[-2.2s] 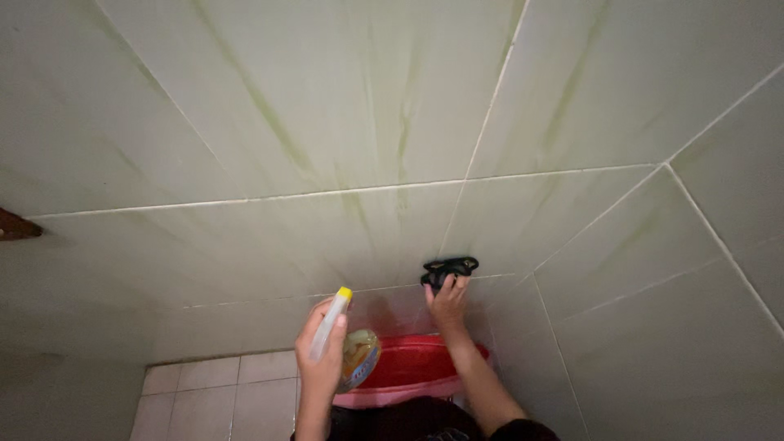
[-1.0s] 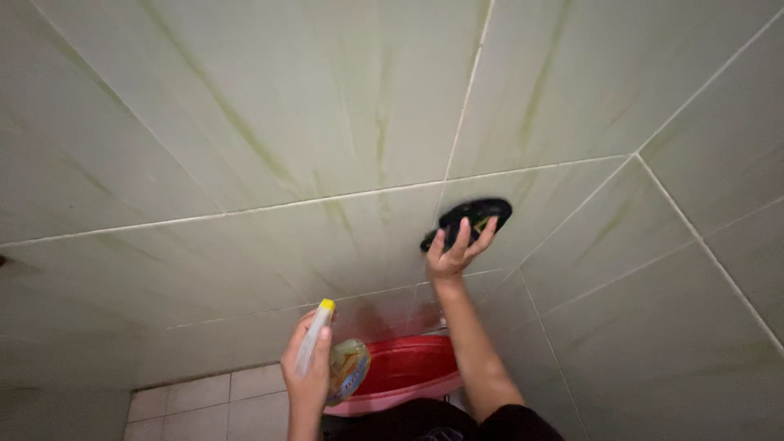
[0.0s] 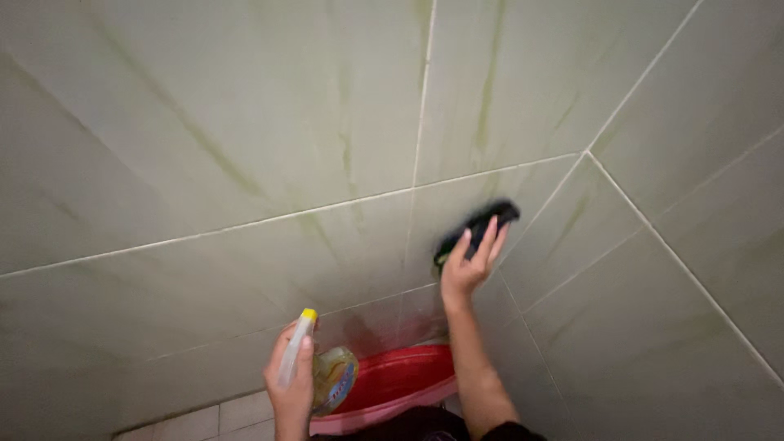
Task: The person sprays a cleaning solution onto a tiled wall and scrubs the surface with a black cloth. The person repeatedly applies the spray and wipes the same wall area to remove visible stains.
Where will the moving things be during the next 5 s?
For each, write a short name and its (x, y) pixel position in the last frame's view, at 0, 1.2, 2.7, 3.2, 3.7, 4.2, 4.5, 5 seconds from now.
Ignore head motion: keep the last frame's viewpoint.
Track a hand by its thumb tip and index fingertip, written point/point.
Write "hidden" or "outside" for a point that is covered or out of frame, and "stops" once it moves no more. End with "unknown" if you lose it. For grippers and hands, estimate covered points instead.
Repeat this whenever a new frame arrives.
spray bottle with yellow nozzle: (318, 367) (320, 366) (324, 343) (346, 345) (344, 345) (330, 346) stops
black cloth: (475, 235) (472, 255) (480, 263) (463, 292) (481, 240) (474, 225) (455, 254) (442, 285)
left hand: (306, 338)/(308, 326) (311, 338)/(312, 324) (335, 329)/(338, 312) (355, 327)/(357, 313) (350, 325)/(351, 311) (332, 326)/(334, 312) stops
right hand: (467, 233)/(495, 219) (472, 251)/(498, 245) (497, 256)/(512, 258) (490, 280)/(482, 275) (484, 232)/(516, 226) (457, 227)/(490, 217) (441, 255)/(468, 248) (440, 275)/(464, 268)

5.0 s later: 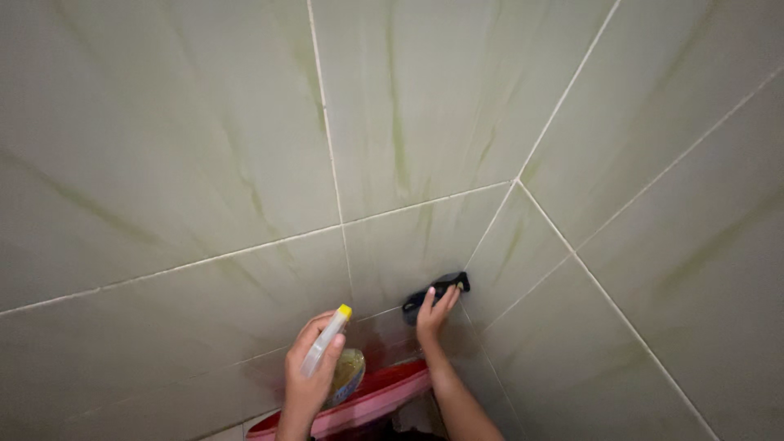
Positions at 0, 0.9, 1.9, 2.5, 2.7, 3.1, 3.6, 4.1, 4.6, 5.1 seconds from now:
spray bottle with yellow nozzle: (337, 360) (341, 357) (333, 361) (381, 361) (405, 354) (419, 354) (425, 343) (425, 350) (417, 346) (388, 355)
black cloth: (435, 295) (433, 239) (421, 249) (549, 211) (525, 245) (494, 307) (531, 265) (571, 251) (498, 298) (507, 247)
left hand: (340, 334)/(341, 321) (345, 335)/(344, 322) (336, 343)/(336, 326) (390, 345)/(391, 328) (419, 339)/(420, 323) (433, 336)/(436, 321) (441, 326)/(444, 313) (442, 332)/(444, 317) (432, 329)/(434, 316) (402, 335)/(402, 322)
right hand: (433, 285)/(456, 278) (406, 257)/(411, 238) (393, 259)/(401, 246) (526, 229)/(528, 202) (497, 258)/(514, 234) (490, 326)/(480, 300) (528, 294)/(512, 262) (563, 279)/(550, 245) (488, 321)/(485, 296) (497, 271)/(497, 238)

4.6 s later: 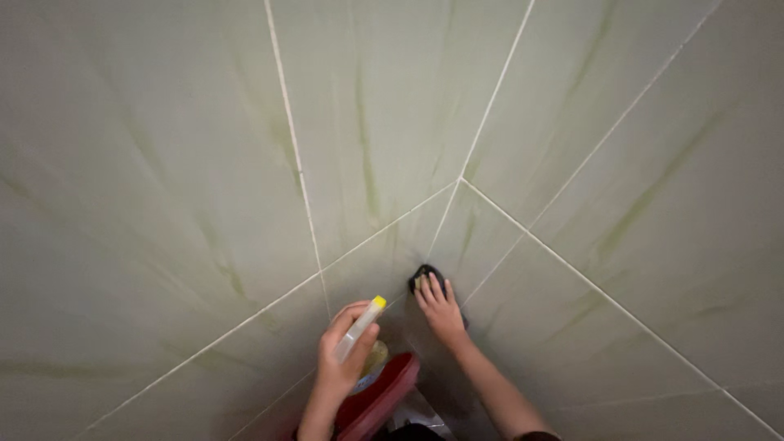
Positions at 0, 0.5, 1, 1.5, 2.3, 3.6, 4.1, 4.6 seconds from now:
spray bottle with yellow nozzle: (365, 347) (340, 366) (337, 365) (345, 368) (332, 384) (322, 394) (320, 397) (307, 403)
black cloth: (429, 283) (421, 233) (425, 230) (395, 279) (392, 194) (385, 303) (359, 237) (352, 315)
left hand: (374, 325)/(373, 313) (348, 342)/(346, 330) (342, 344)/(336, 334) (347, 345)/(340, 335) (328, 360)/(323, 349) (318, 368)/(310, 357) (312, 375)/(304, 365) (296, 380)/(286, 371)
right hand: (426, 306)/(418, 285) (419, 257)/(411, 227) (413, 248)/(422, 221) (385, 296)/(393, 268) (373, 209)/(396, 170) (387, 285)/(405, 281) (343, 257)/(348, 234) (350, 336)/(346, 333)

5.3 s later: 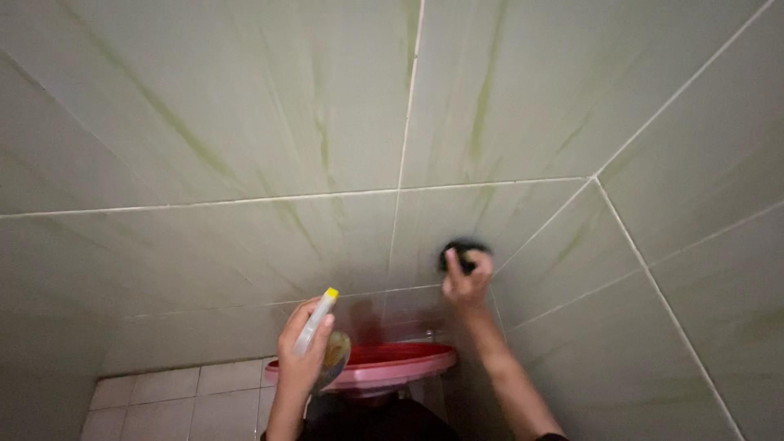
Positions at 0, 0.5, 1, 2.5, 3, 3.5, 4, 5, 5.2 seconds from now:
black cloth: (463, 256) (454, 271) (471, 273) (468, 274) (551, 192) (529, 230) (490, 274) (552, 208) (526, 214)
right hand: (458, 260)/(448, 248) (443, 284)/(443, 262) (458, 286)/(486, 259) (484, 265)/(502, 257) (523, 192)/(582, 178) (496, 231)/(537, 231) (465, 277)/(490, 267) (512, 225)/(557, 195) (484, 233)/(521, 201)

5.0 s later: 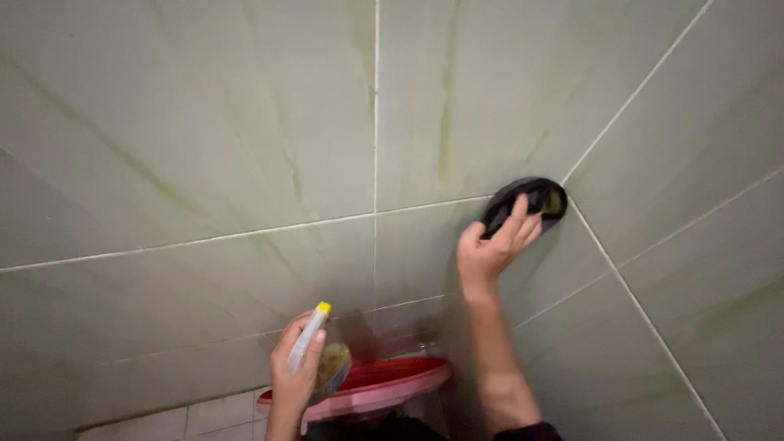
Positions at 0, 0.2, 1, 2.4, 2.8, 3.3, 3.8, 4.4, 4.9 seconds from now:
spray bottle with yellow nozzle: (318, 358) (322, 355) (322, 354) (318, 367) (323, 370) (324, 373) (326, 377) (318, 377) (316, 378)
black cloth: (523, 207) (500, 215) (451, 229) (487, 253) (477, 287) (448, 315) (394, 331) (413, 292) (440, 226)
left hand: (321, 331)/(320, 320) (322, 328)/(321, 316) (319, 325)/(321, 312) (314, 339)/(313, 325) (320, 342)/(319, 329) (323, 346)/(321, 334) (324, 349)/(321, 337) (318, 349)/(314, 338) (316, 351)/(315, 340)
right hand: (489, 227)/(526, 195) (463, 236)/(493, 202) (436, 249)/(432, 226) (473, 265)/(494, 242) (457, 300)/(475, 278) (447, 299)/(468, 292) (386, 321)/(402, 298) (412, 303)/(402, 284) (422, 244)/(427, 226)

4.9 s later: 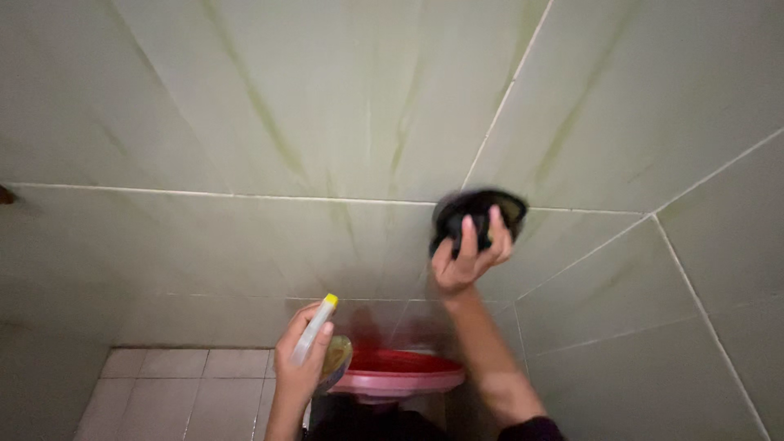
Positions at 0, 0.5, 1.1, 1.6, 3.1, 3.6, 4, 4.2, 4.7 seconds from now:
spray bottle with yellow nozzle: (323, 349) (326, 350) (329, 353) (329, 351) (333, 354) (338, 352) (339, 354) (336, 353) (315, 354)
black cloth: (478, 222) (454, 253) (431, 287) (502, 254) (458, 295) (574, 217) (490, 284) (482, 287) (474, 228)
left hand: (328, 323)/(328, 311) (332, 323)/(331, 310) (337, 324)/(335, 310) (337, 326)/(336, 311) (340, 327)/(339, 312) (346, 326)/(344, 312) (348, 326)/(347, 311) (343, 326)/(342, 312) (319, 326)/(319, 312)
right hand: (454, 236)/(465, 219) (414, 262)/(429, 256) (426, 307)/(413, 288) (493, 267)/(543, 227) (442, 309)/(449, 288) (539, 226)/(584, 202) (465, 290)/(496, 276) (460, 294)/(489, 277) (445, 238)/(461, 216)

